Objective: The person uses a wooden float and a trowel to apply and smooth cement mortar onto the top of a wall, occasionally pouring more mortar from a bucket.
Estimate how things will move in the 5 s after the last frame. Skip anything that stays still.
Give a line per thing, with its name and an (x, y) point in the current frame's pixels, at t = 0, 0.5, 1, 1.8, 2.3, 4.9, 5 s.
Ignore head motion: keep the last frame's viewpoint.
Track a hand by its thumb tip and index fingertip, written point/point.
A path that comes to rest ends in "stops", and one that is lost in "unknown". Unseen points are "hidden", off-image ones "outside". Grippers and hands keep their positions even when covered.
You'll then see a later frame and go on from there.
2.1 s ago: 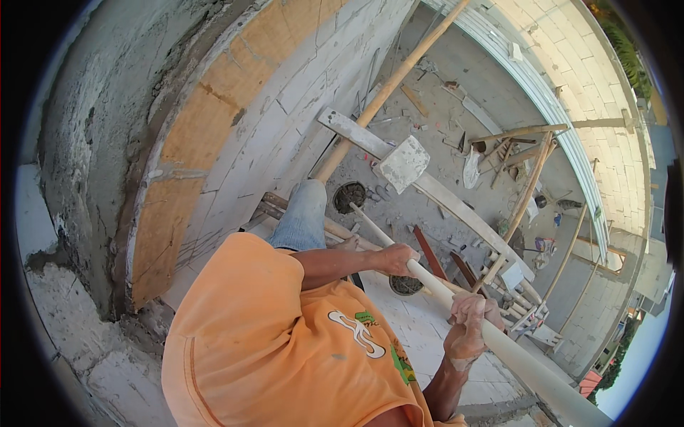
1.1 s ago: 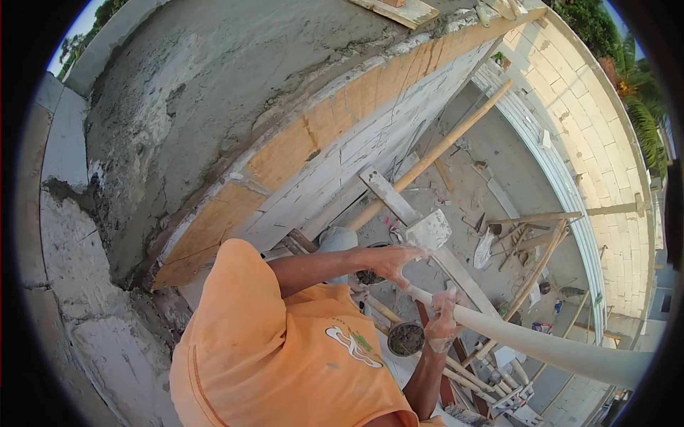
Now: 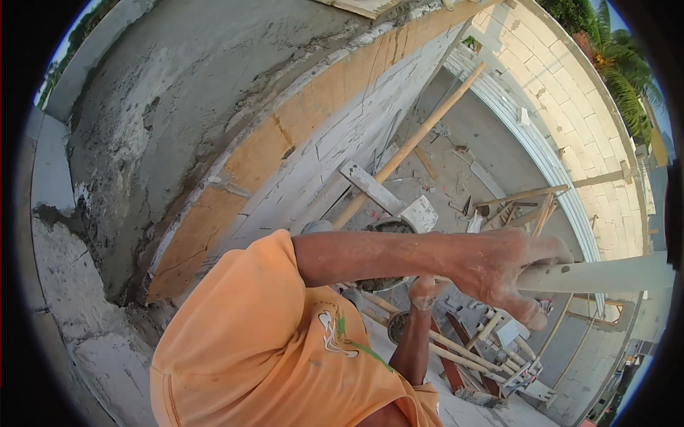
long white pole: (540, 279) (502, 288) (537, 258) (572, 267) (564, 198) (495, 251) (509, 261)
pale mortar bucket with wire handle: (383, 259) (403, 251) (392, 259) (303, 165) (136, 84) hidden hidden
left hand: (522, 311)/(548, 261) (412, 271)/(400, 265) (432, 256)/(426, 262) outside unknown
right hand: (425, 259)/(429, 259) (475, 260)/(473, 271) (472, 245)/(478, 256) (536, 254)/(523, 265) (532, 189)/(522, 199) (451, 255)/(459, 258) (470, 262)/(477, 264)

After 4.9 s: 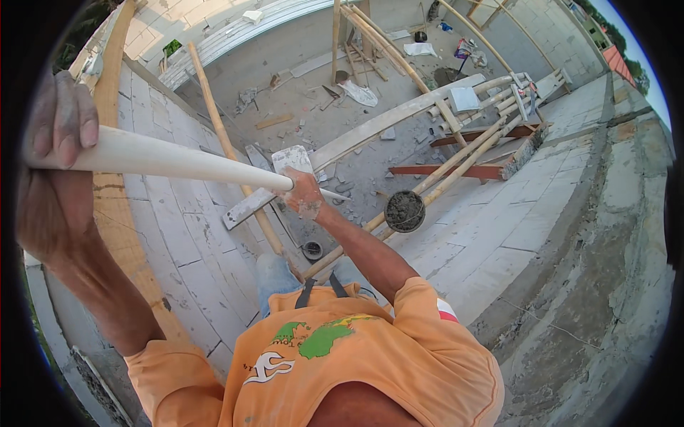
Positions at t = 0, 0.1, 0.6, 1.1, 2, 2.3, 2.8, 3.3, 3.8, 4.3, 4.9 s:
long white pole: (235, 173) (251, 153) (413, 114) (456, 116) (385, 182) (376, 168) stops
right hand: (271, 192)/(279, 182) (276, 177)/(286, 166) (378, 127)/(383, 129) (440, 117)/(439, 120) (375, 162)/(382, 154) (378, 182)/(383, 173) (292, 196)/(288, 183) (158, 215)/(155, 202) (79, 179)/(75, 172) stops

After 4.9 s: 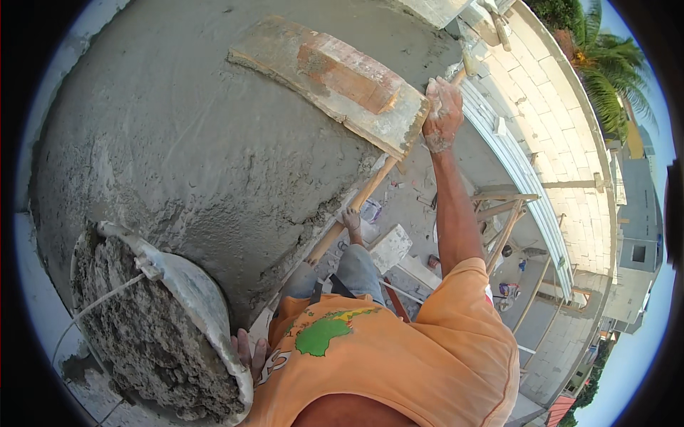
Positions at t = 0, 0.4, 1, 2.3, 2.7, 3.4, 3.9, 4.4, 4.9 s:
wooden float: (333, 82) (333, 82) (324, 83) (370, 5) (328, 22) (261, 32) outside (285, 21) (278, 22)
left hand: (261, 347)/(263, 341) (261, 347)/(256, 339) (268, 339)/(260, 331) (274, 365)/(261, 363) (248, 363)/(241, 357) (248, 356)/(237, 340) (255, 354)/(244, 335) (256, 354)/(245, 335) (247, 355)/(237, 342)
right hand: (433, 89)/(436, 83) (449, 86)/(449, 77) (350, 94)/(355, 42) outside (338, 20)/outside (271, 23)/outside (290, 1)/outside (301, 12)/outside (296, 18)/outside

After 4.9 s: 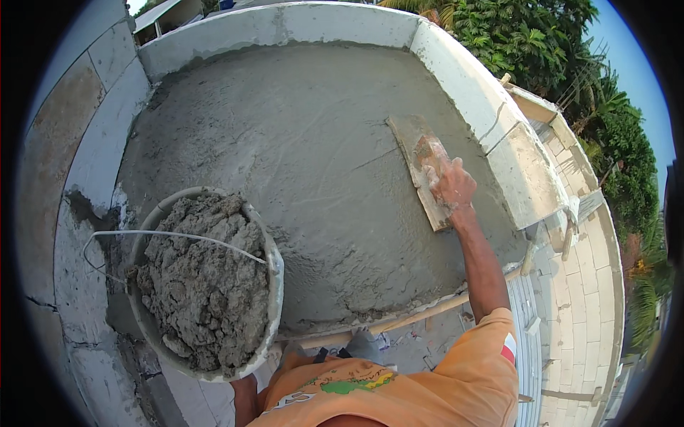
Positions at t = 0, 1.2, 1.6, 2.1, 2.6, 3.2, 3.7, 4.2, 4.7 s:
wooden float: (425, 171) (542, 143) (547, 142) (532, 148) stops
steel trowel with wooden handle: (531, 251) (531, 251) (531, 251) (531, 251) (531, 251) hidden hidden (135, 243) (129, 215)
left hand: (218, 352)/(217, 338) (214, 337)/(214, 327) (219, 348)/(217, 337) (218, 336)/(214, 329) (224, 334)/(220, 325) (239, 333)/(225, 332) (235, 335)/(222, 335) (245, 335)/(228, 337) (252, 335)/(230, 337)
right hand: (437, 176)/(443, 152) (554, 142)/(563, 125) (560, 135)/(570, 114) (587, 190)/(592, 177) (534, 249)/(534, 257) (494, 193)/(502, 194) (504, 225)/(511, 209) (288, 232)/(301, 175) (254, 172)/(264, 175)

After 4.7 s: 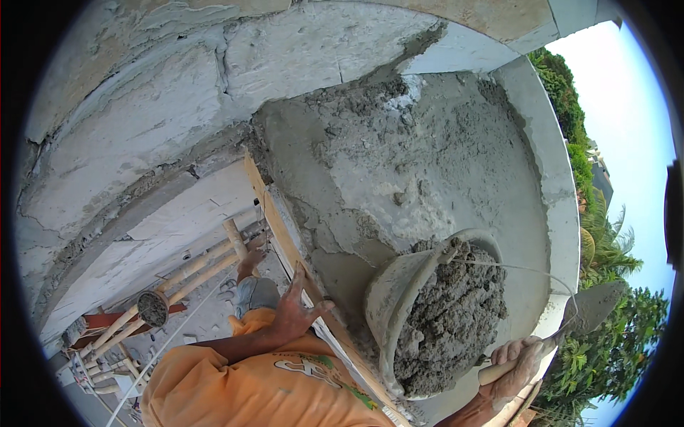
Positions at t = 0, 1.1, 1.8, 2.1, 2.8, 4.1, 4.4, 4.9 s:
pale mortar bucket with wire handle: (438, 315) (440, 310) (440, 311) (445, 306) (443, 220) (460, 181) (462, 141) (438, 136)
steel trowel with wooden handle: (561, 331) (589, 343) (563, 366) (579, 356) (549, 88) (558, 243) (565, 146) (535, 116)
left hand: (330, 305)/(299, 268) (373, 366)/(382, 312) (378, 350)/(400, 358) (392, 350)/(406, 338) (422, 165)/(398, 147) (472, 104)/(433, 108) (457, 80)/(428, 85) (406, 85)/(394, 89)
right hand: (539, 344)/(531, 339) (552, 345)/(556, 335) (525, 362)/(518, 355) (547, 342)/(541, 336) (517, 116)/(517, 125) (493, 247)/(505, 242) (527, 166)/(530, 175) (510, 133)/(515, 147)

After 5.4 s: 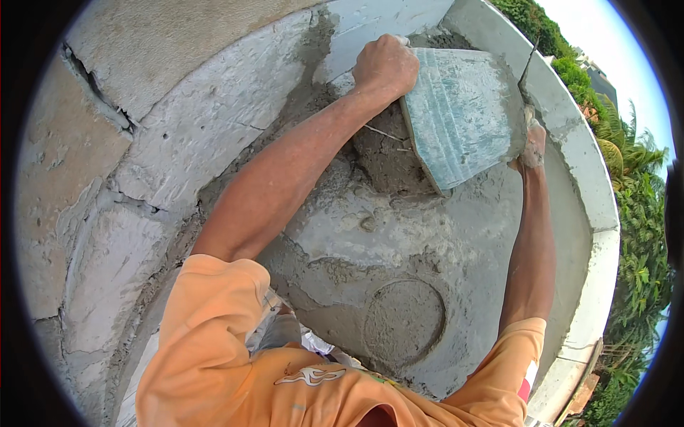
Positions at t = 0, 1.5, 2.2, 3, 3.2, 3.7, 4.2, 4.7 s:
pale mortar bucket with wire handle: (462, 115) (453, 132) (525, 184) (594, 195) (582, 197) (579, 216) (558, 250) (561, 270)
steel trowel with wooden handle: (526, 83) (547, 106) (605, 132) (665, 178) (655, 183) (644, 218) (646, 259) (645, 280)
left hand: (402, 57)/(403, 55) (393, 71)/(383, 52) (534, 199)/(551, 161) unknown
right hand: (515, 111)/(516, 125) (525, 122)/(519, 133) (539, 181)/(526, 184) (621, 191)/(605, 182) (621, 207)/(606, 198) (622, 237)/(607, 233) (621, 268)/(615, 262) (625, 283)/(618, 270)

